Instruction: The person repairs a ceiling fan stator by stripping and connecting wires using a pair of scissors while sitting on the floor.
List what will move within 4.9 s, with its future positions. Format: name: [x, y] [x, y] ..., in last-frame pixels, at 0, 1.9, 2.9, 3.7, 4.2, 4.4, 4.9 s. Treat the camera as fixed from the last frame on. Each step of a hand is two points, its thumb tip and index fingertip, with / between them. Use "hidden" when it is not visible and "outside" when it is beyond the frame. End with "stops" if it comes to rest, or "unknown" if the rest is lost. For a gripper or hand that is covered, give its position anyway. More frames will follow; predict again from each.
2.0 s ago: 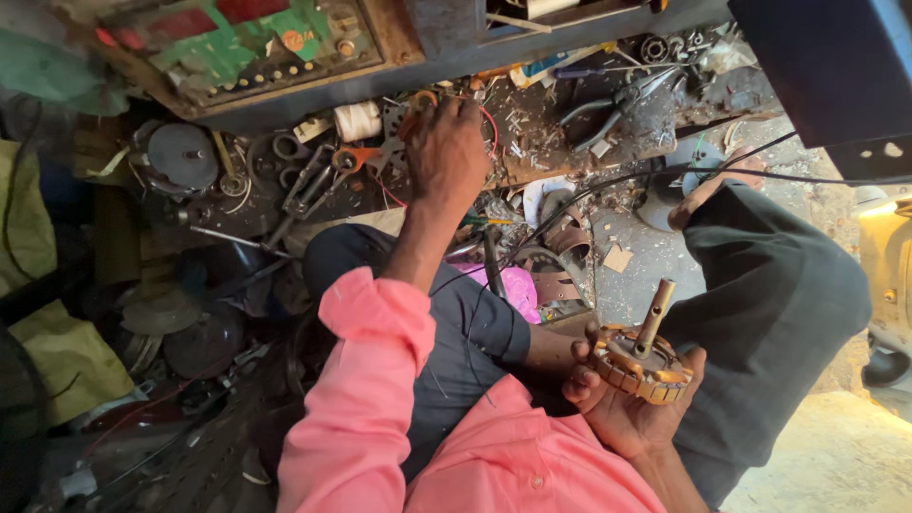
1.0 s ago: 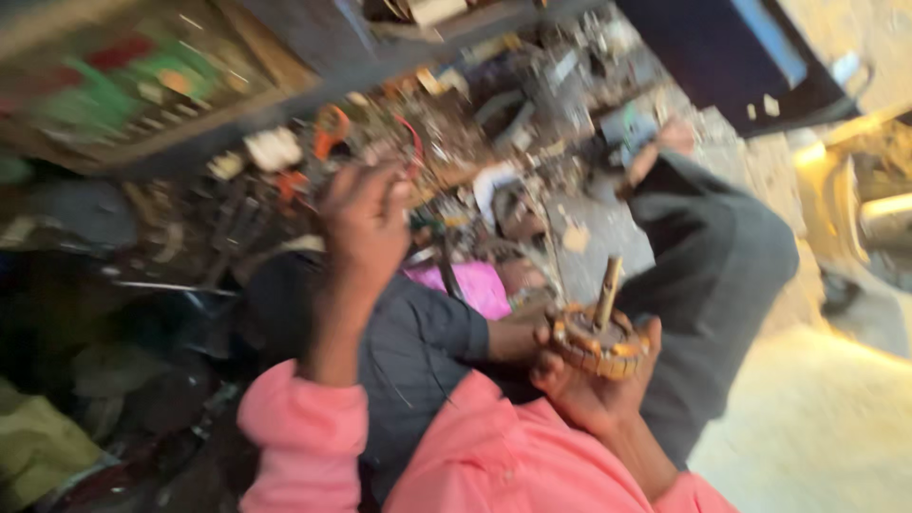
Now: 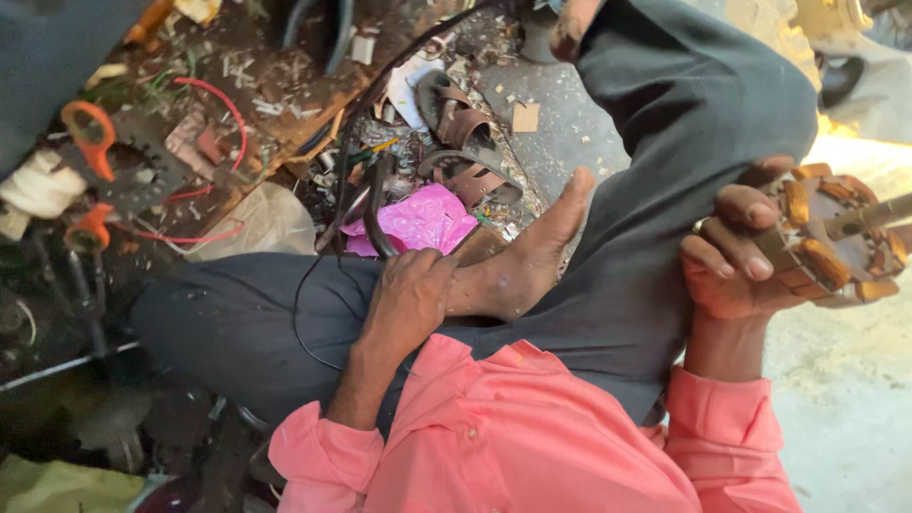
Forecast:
copper-wound fan stator with shaft: [829, 237] hidden [703, 145] [403, 339] [387, 390] [396, 394] [402, 382]
orange-handled scissors: [90, 182] [90, 182] [90, 182] [90, 182] [90, 182] [90, 182] [119, 221]
long yellow sandpaper strip: outside outside outside outside [88, 353] [137, 367] outside
left hand: [446, 282]/[453, 261] [333, 180]/[325, 158] [61, 313]/[77, 310] outside [241, 390]/[242, 382] [242, 386]/[240, 377] [173, 511]/[161, 494]
right hand: [859, 256]/[783, 189] [732, 138]/[720, 143] [728, 153]/[675, 161] [345, 416]/[357, 358] [357, 494]/[330, 389] [345, 446]/[330, 374] [199, 183]/[146, 157]

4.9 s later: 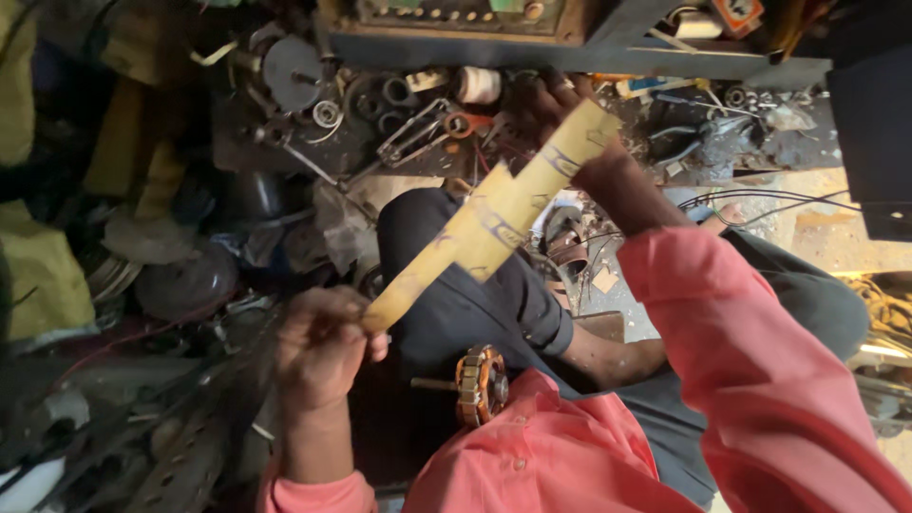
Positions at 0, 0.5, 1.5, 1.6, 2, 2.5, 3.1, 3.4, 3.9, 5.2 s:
orange-handled scissors: [470, 123] [568, 77] [478, 267] [478, 269] [505, 271] [508, 234] [525, 212] [604, 126] [601, 115] [601, 115]
long yellow sandpaper strip: [492, 217] [504, 191] [532, 180] [535, 189] [603, 197] [606, 174] [637, 173] [637, 175] stops
small folded sandpaper piece: hidden hidden hidden hidden hidden hidden hidden [517, 195] hidden [502, 254]
left hand: [348, 331]/[349, 310] [375, 306]/[386, 284] [436, 261]/[440, 246] [447, 258]/[450, 242] [479, 213]/[477, 197] [490, 187]/[489, 174] [502, 185]/[502, 172] [513, 204]/[512, 192] [456, 211]/[453, 212] [501, 257]/[497, 247]
right hand: [520, 150]/[518, 110] [565, 154]/[569, 123] [499, 301]/[490, 260] [510, 307]/[490, 261] [518, 303]/[508, 261] [513, 268]/[499, 217] [524, 238]/[516, 189] [587, 161]/[610, 141] [540, 188]/[545, 154] [555, 222]/[555, 208]

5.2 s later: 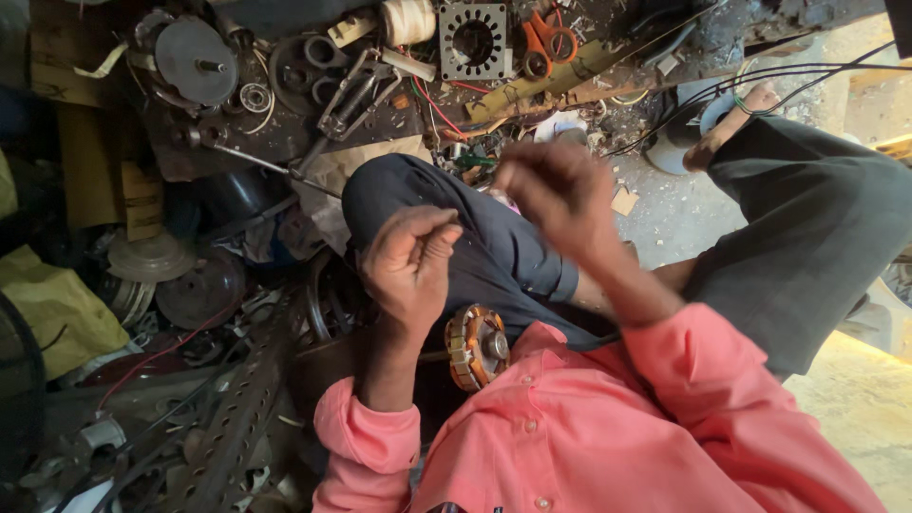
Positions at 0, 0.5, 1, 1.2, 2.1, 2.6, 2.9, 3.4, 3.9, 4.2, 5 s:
copper-wound fan stator with shaft: [477, 346] [477, 346] [477, 346] [477, 346] [477, 346] [477, 346] [477, 346] [471, 341] [487, 324] [528, 319] [543, 359]
orange-handled scissors: [547, 38] [535, 116] [518, 226] [490, 264] [496, 268] hidden hidden hidden hidden [594, 107] hidden
small folded sandpaper piece: [456, 221] [454, 230] [458, 232] [464, 238] [466, 243] [421, 289] hidden hidden hidden hidden [502, 412]
left hand: [456, 224]/[449, 214] [452, 239]/[448, 231] [457, 241]/[450, 231] [462, 245]/[454, 236] [467, 255]/[460, 247] [420, 291]/[416, 285] [388, 321]/[381, 319] [417, 350]/[409, 350] [406, 360]/[400, 357] [409, 371]/[403, 368] [493, 409]/[486, 398]
right hand: [516, 170]/[512, 154] [535, 47]/outside [518, 246]/[519, 175] [510, 294]/[494, 234] [514, 283]/[494, 234] [587, 79]/[606, 64] [562, 126]/[589, 74] [472, 410]/[462, 291] [477, 376]/[472, 279] [535, 355]/[521, 255] [558, 428]/[533, 299]

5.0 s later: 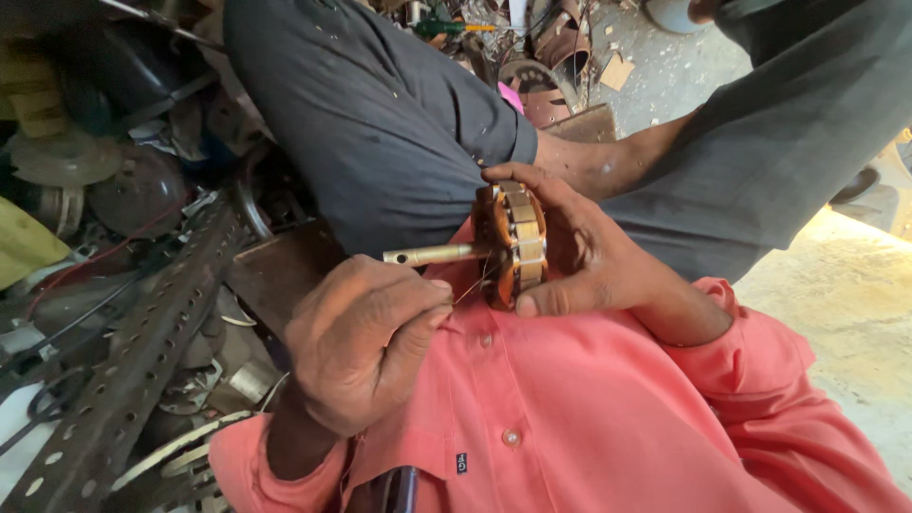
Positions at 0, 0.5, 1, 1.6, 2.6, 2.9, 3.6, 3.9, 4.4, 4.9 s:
copper-wound fan stator with shaft: [510, 247] [554, 226] [549, 222] [556, 222] [569, 214] [568, 215] [562, 220] [564, 212] stops
small folded sandpaper piece: [450, 302] [396, 288] [457, 276] [533, 260] [536, 249] [536, 249] [531, 254] [535, 238] [543, 238] [542, 239]
left hand: [440, 300]/[428, 287] [396, 285]/[383, 273] [421, 288]/[406, 278] [518, 277]/[521, 253] [520, 267]/[530, 244] [516, 273]/[531, 245] [516, 266]/[527, 240] [521, 260]/[523, 219] [528, 248]/[533, 231] [527, 254]/[538, 235]
right hand: [526, 317]/[491, 173] [572, 261]/[509, 166] [563, 256]/[505, 160] [550, 222]/[499, 198] [547, 217]/[508, 196] [545, 221]/[508, 198] [544, 218]/[507, 200] [559, 200]/[502, 217] [557, 204]/[509, 204] [555, 202]/[509, 206]

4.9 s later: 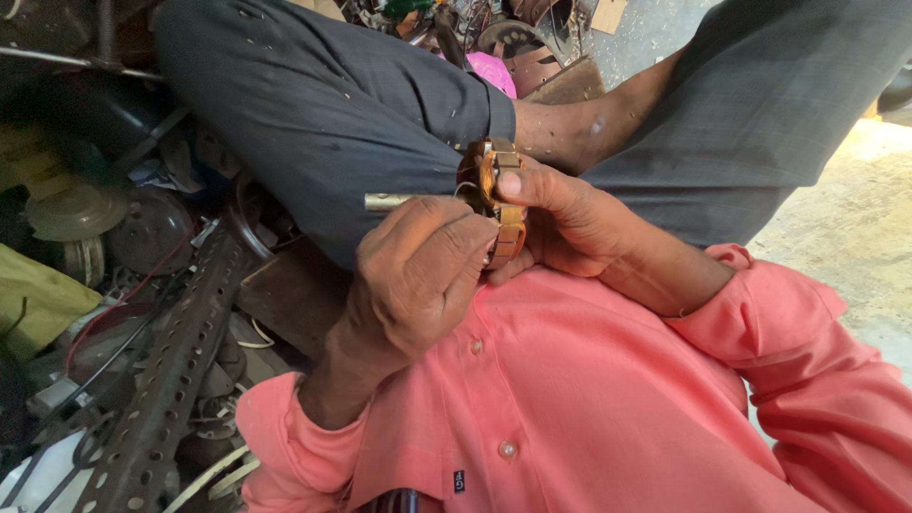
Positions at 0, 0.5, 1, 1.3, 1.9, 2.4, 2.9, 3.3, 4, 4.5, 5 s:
copper-wound fan stator with shaft: [493, 202] [495, 204] [501, 203] [525, 192] [543, 208] [535, 254] [488, 212] [503, 166] [511, 165] stops
small folded sandpaper piece: [496, 224] [498, 226] [484, 230] [448, 240] [504, 177] [506, 189] [507, 200] [509, 208] [561, 185] [561, 177] [568, 171]
left hand: [485, 241]/[487, 221] [482, 241]/[483, 218] [460, 235]/[458, 224] [434, 248]/[425, 235] [488, 184]/[480, 163] [528, 105]/[536, 93] outside [501, 229]/[487, 203] [536, 235]/[560, 182] [542, 222]/[564, 178] [552, 216]/[570, 176]
right hand: [509, 176]/[471, 184] [510, 182]/[475, 178] [524, 177]/[474, 180] [597, 142]/[475, 152] [603, 142]/[471, 184] [621, 227]/[485, 195] [585, 207]/[449, 174] [621, 148]/[450, 149] [614, 153]/[464, 140] [616, 148]/[471, 135] [599, 152]/[475, 140]

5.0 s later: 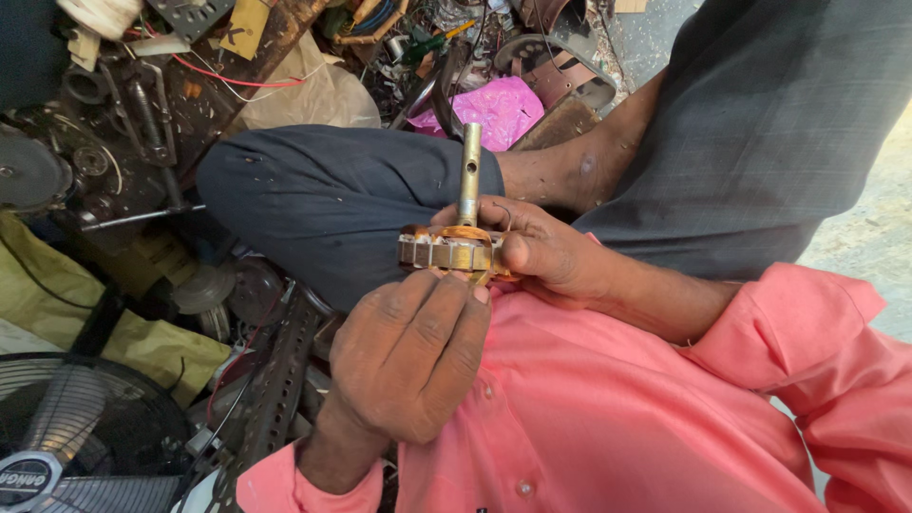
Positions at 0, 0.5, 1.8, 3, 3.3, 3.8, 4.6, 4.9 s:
copper-wound fan stator with shaft: [459, 252] [461, 250] [459, 247] [469, 271] [480, 304] [500, 318] [502, 314] [499, 305]
small folded sandpaper piece: [482, 279] [486, 277] [481, 277] [476, 319] [429, 342] hidden hidden hidden
left hand: [476, 321]/[478, 289] [473, 326]/[478, 289] [472, 323]/[476, 289] [479, 355]/[474, 330] [415, 352]/[413, 330] [465, 365]/[474, 332] [493, 368]/[500, 334] [489, 369]/[505, 342]
right hand: [516, 248]/[434, 227] [512, 250]/[437, 223] [508, 250]/[444, 219] [494, 299]/[446, 233] [542, 320]/[446, 278] [527, 337]/[454, 307] [539, 358]/[457, 311] [533, 351]/[456, 310]

